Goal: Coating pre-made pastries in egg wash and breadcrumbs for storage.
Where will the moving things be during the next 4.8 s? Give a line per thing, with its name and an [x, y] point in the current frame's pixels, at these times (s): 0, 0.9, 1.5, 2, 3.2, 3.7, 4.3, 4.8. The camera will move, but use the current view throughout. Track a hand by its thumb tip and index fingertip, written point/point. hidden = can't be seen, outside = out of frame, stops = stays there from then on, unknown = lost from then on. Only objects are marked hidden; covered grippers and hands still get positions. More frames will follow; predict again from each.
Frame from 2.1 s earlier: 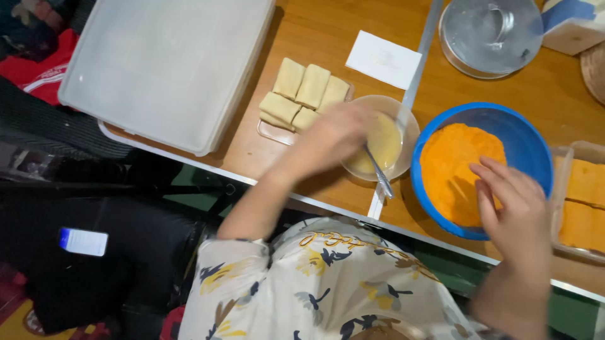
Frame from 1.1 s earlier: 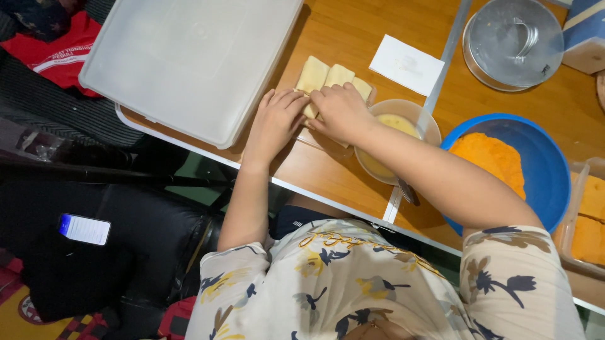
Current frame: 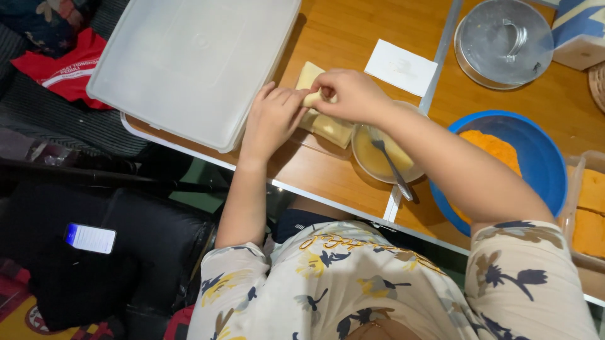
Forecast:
pale folded pastry: [315, 98] [390, 121] [401, 132] stops
left hand: [305, 108]/[305, 92] [385, 117]/[383, 89] [403, 126]/[407, 115] [399, 127]/[400, 117] [381, 115]/[397, 101] [380, 117]/[392, 105] stops
right hand: [314, 103]/[317, 92] [397, 123]/[384, 110] [401, 130]/[400, 115] [420, 139]/[411, 125] [410, 194]/[411, 170] [421, 204]/[420, 186] [418, 205]/[411, 186] [427, 201]/[421, 180]

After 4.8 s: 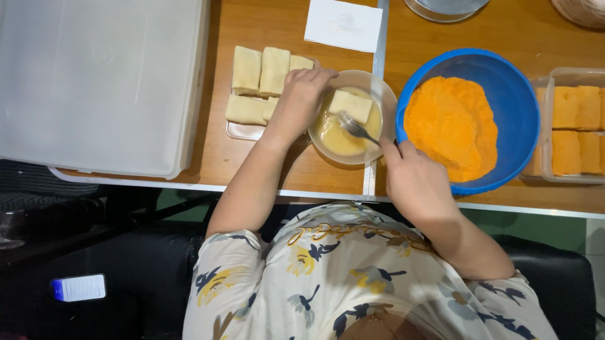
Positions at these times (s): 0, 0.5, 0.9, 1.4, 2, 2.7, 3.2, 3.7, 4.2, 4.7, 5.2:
metal fork: [364, 134] [357, 151] [353, 156] [363, 138] [367, 146] [367, 142] [355, 156] [369, 145] [347, 142] [359, 138] [368, 144]
right hand: [394, 169]/[384, 147] [389, 179]/[374, 155] [385, 183]/[369, 156] [398, 176]/[379, 150] [401, 177]/[384, 155] [401, 168]/[391, 156] [386, 175]/[367, 155] [396, 179]/[385, 156] [371, 173]/[358, 145] [394, 177]/[382, 150] [389, 179]/[382, 162]

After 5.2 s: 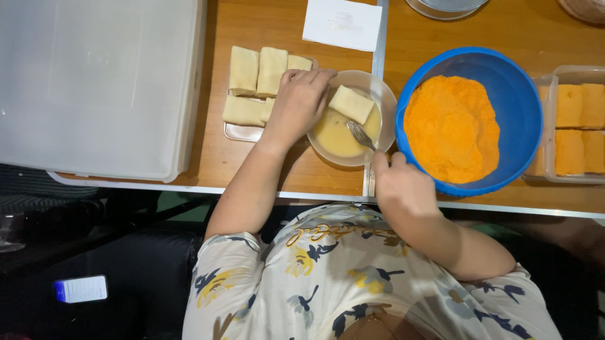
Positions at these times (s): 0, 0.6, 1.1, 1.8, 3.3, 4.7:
pale folded pastry: [352, 104] [351, 99] [349, 99] [337, 105] [338, 96] [339, 122]
metal fork: [368, 143] [363, 132] [372, 133] [353, 132] [371, 110] [368, 106]
left hand: [327, 88]/[332, 73] [322, 92]/[333, 74] [323, 92]/[334, 73] [319, 95]/[333, 74] [326, 89]/[333, 76] [314, 95]/[331, 73]
right hand: [388, 177]/[382, 160] [383, 164]/[378, 142] [388, 163]/[386, 148] [364, 154]/[361, 135] [401, 130]/[396, 113] [402, 128]/[394, 111]

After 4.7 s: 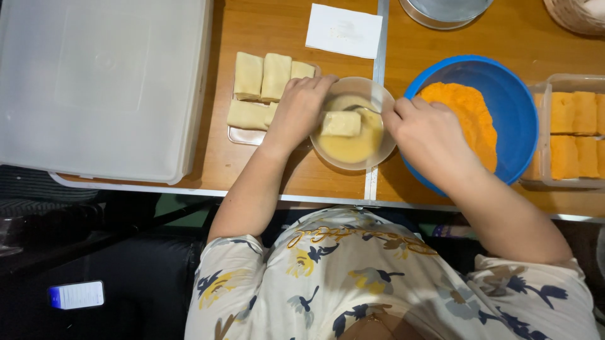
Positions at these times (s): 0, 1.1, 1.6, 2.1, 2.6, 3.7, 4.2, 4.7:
pale folded pastry: [341, 124] [338, 133] [338, 133] [338, 133] [338, 133] [342, 116] [348, 109] [348, 109]
metal fork: [369, 110] [369, 130] [369, 131] [365, 145] [384, 157] [367, 148] [359, 163] [342, 145]
right hand: [401, 130]/[393, 114] [381, 171]/[378, 146] [384, 174]/[376, 147] [375, 177]/[375, 156] [403, 189]/[399, 172] [397, 183]/[378, 160] [383, 183]/[373, 169] [367, 177]/[357, 154]

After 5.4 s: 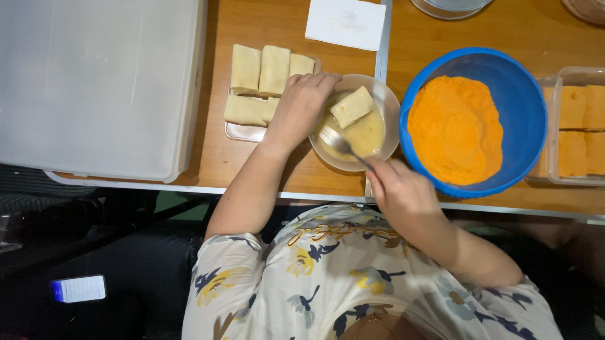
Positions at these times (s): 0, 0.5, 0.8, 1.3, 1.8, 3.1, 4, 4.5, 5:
pale folded pastry: [352, 107] [352, 107] [352, 107] [352, 107] [355, 112] [343, 129] stops
metal fork: [352, 152] [351, 155] [350, 158] [350, 153] [389, 123] [390, 152] [378, 146] [386, 149] [395, 160]
right hand: [371, 175]/[367, 159] [366, 172]/[365, 159] [366, 172]/[364, 158] [368, 171]/[367, 157] [400, 169]/[400, 145] [397, 180]/[404, 167] [385, 177]/[390, 157] [396, 183]/[397, 166] [410, 184]/[411, 171]

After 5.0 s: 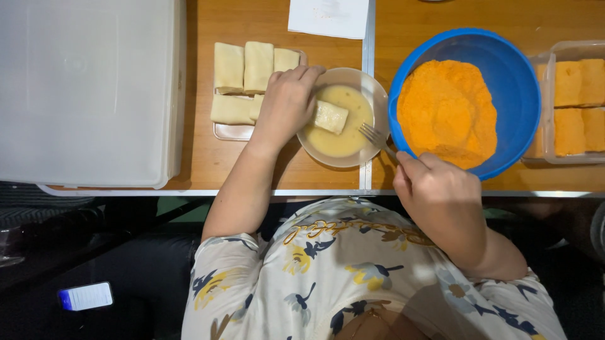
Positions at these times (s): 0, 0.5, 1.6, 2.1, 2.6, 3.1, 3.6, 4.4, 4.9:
metal fork: [384, 145] [371, 142] [352, 133] [345, 135] [347, 137] [358, 136] [355, 140] [365, 127] [360, 132]
right hand: [400, 169]/[400, 155] [389, 163]/[387, 153] [375, 161]/[372, 145] [369, 168]/[362, 143] [376, 171]/[366, 147] [381, 173]/[376, 149] [378, 177]/[374, 151] [382, 169]/[384, 142] [370, 166]/[375, 140]

